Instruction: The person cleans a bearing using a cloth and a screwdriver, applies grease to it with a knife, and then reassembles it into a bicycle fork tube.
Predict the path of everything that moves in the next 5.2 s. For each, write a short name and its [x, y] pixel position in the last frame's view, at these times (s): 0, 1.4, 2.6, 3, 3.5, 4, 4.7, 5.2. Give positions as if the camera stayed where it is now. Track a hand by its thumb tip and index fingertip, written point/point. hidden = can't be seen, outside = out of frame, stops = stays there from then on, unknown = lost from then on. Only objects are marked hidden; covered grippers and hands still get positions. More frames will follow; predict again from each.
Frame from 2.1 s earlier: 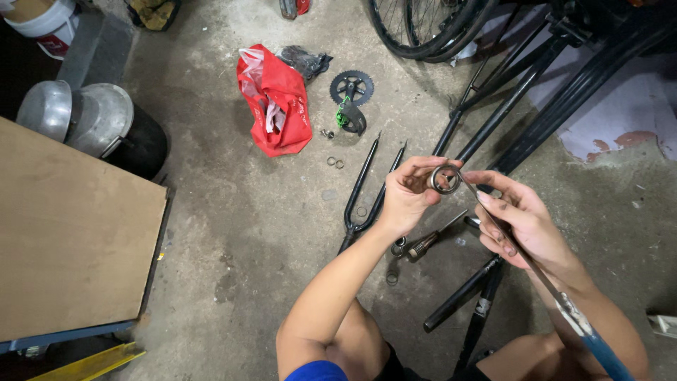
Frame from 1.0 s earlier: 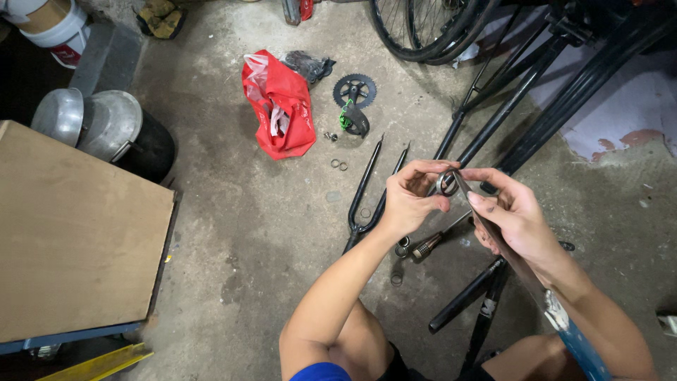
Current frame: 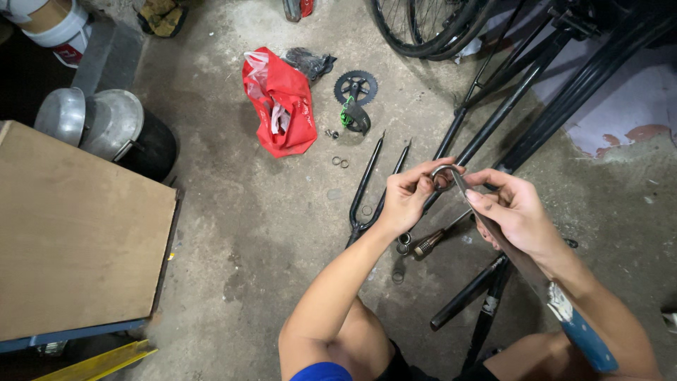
blue-handled knife: [537, 275] [540, 273] [482, 275] [496, 276] [527, 265] [490, 272] [523, 272] [482, 272]
round metal bearing: [443, 177] [433, 185] [428, 184] [426, 183] [426, 182] [426, 182] [429, 188] [421, 185]
left hand: [429, 182]/[450, 160] [419, 170]/[450, 178] [414, 170]/[437, 174] [411, 167]/[440, 176] [418, 170]/[438, 183] [413, 160]/[439, 180] [421, 175]/[434, 186] [411, 170]/[429, 179]
right hand: [472, 195]/[464, 187] [465, 197]/[465, 202] [443, 201]/[444, 201] [450, 196]/[446, 204] [456, 196]/[446, 204] [444, 194]/[444, 196] [453, 198]/[451, 207] [437, 199]/[440, 200]

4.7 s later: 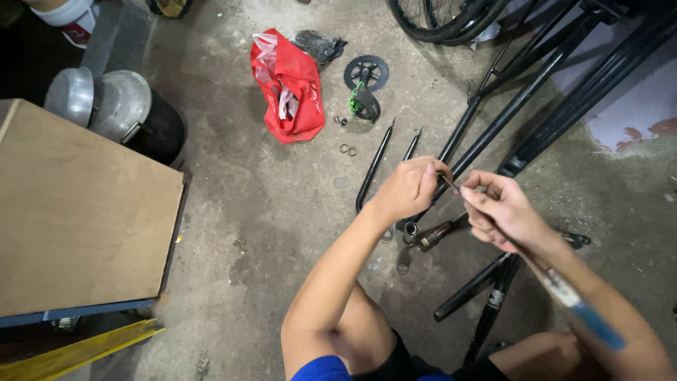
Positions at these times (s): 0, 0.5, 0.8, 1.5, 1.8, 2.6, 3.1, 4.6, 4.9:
blue-handled knife: [535, 267] [492, 265] [481, 260] [545, 256] [513, 268] [503, 266] [528, 264] [523, 260] [528, 263]
round metal bearing: [440, 178] [432, 174] [431, 172] [432, 176] [433, 178] [427, 171] [429, 170] [434, 177] [441, 180]
left hand: [432, 164]/[445, 176] [422, 158]/[440, 168] [416, 155]/[441, 169] [433, 163]/[437, 186] [423, 157]/[439, 176] [408, 145]/[439, 175] [421, 141]/[450, 172] [433, 151]/[443, 173] [441, 160]/[449, 175]
right hand: [465, 188]/[463, 198] [448, 189]/[451, 191] [444, 189]/[447, 191] [463, 188]/[458, 198] [452, 190]/[453, 196] [452, 190]/[453, 194] [455, 187]/[457, 195] [454, 190]/[463, 194] [455, 192]/[463, 194]

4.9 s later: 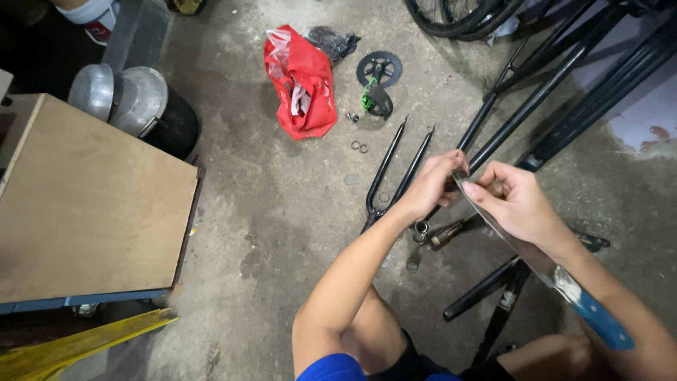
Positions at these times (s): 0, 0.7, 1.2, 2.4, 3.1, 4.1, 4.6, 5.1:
blue-handled knife: [543, 265] [503, 238] [454, 266] [459, 270] stops
round metal bearing: [454, 179] [432, 169] [450, 170] [495, 183] [541, 178] [531, 174] [522, 178] [515, 171]
dark metal bearing ring: hidden hidden hidden hidden [486, 187] [487, 182] [482, 179] [477, 170]
left hand: [455, 158]/[462, 174] [430, 148]/[444, 163] [450, 146]/[459, 163] [485, 152]/[508, 177] [485, 151]/[507, 173] [507, 169]/[504, 166] [507, 168]/[506, 172] [496, 161]/[496, 161]
right hand: [468, 191]/[477, 193] [491, 167]/[494, 168] [458, 219]/[469, 219] [495, 200]/[504, 168] [569, 180]/[538, 161] [557, 175]/[531, 169] [547, 180]/[521, 173] [540, 172]/[514, 165]

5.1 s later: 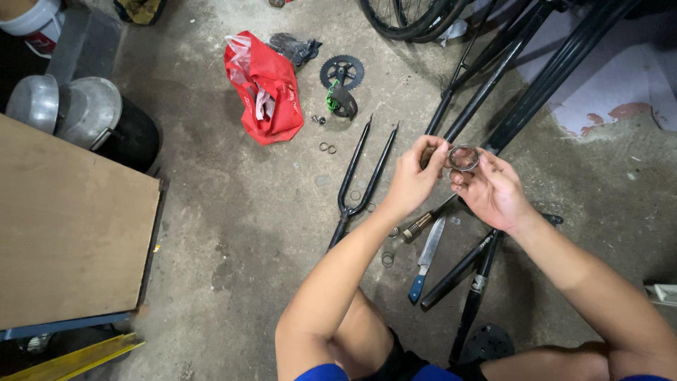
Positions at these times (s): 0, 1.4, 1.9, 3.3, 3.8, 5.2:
round metal bearing: [463, 158] [390, 214] [389, 217] [398, 210] [373, 213] [400, 219]
dark metal bearing ring: [428, 157] [369, 253] stops
thin metal bearing ring: hidden hidden hidden hidden [399, 239] [400, 253]
left hand: [446, 148]/[447, 149] [377, 255]/[375, 236] [378, 215]/[377, 210] [389, 206]/[391, 201] [377, 213]/[379, 205] [388, 217]/[388, 209]
right hand: [485, 157]/[462, 153] [400, 210]/[387, 211] [402, 214]/[390, 213] [410, 206]/[398, 206] [405, 232]/[395, 233] [399, 233]/[402, 214]

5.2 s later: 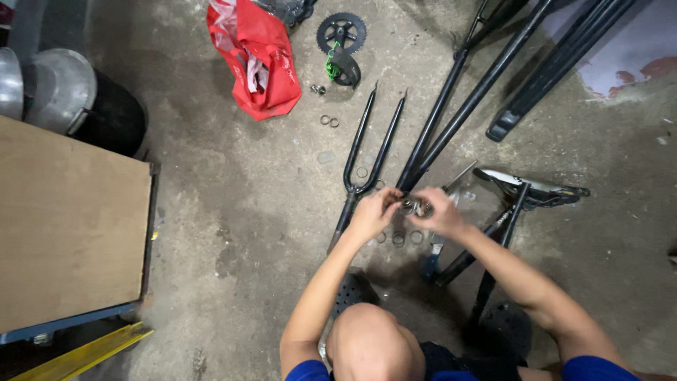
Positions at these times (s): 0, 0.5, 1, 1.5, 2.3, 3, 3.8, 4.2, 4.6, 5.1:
round metal bearing: [413, 204] [413, 181] [409, 174] [410, 171] [418, 171] [402, 177] [399, 176] [402, 178] [401, 175] [406, 170]
left hand: [399, 204]/[399, 194] [404, 177]/[402, 166] [403, 171]/[397, 163] [403, 170]/[403, 160] [390, 174]/[389, 160] [392, 180]/[396, 175] [390, 177]/[392, 173] [394, 172]/[396, 174] [391, 168]/[396, 176] [393, 164]/[400, 174]
right hand: [411, 217]/[414, 198] [412, 193]/[416, 169] [409, 185]/[414, 161] [409, 182]/[416, 157] [417, 185]/[418, 156] [413, 175]/[406, 163] [410, 170]/[402, 167] [412, 169]/[409, 171] [415, 167]/[407, 169] [403, 184]/[407, 157]

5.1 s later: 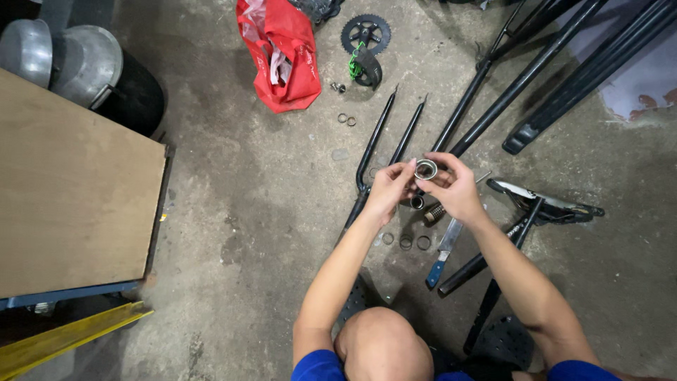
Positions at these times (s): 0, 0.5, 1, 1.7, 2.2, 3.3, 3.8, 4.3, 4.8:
round metal bearing: [425, 169] [421, 179] [424, 175] [435, 173] [428, 181] [429, 183] [420, 185] stops
dark metal bearing ring: [388, 238] [388, 238] [393, 205] [410, 181] hidden hidden hidden hidden hidden
left hand: [412, 163]/[419, 173] [394, 247]/[390, 226] [400, 213]/[392, 201] [409, 188]/[413, 160] [415, 191]/[428, 167] [427, 201]/[427, 179] [424, 201]/[420, 176] [408, 186]/[403, 179] [411, 187]/[407, 179]
right hand: [421, 183]/[428, 157] [418, 191]/[420, 169] [422, 187]/[424, 165] [436, 183]/[428, 152] [431, 193]/[422, 161] [438, 189]/[431, 166] [432, 189]/[426, 165] [428, 190]/[420, 171] [425, 192]/[421, 169]

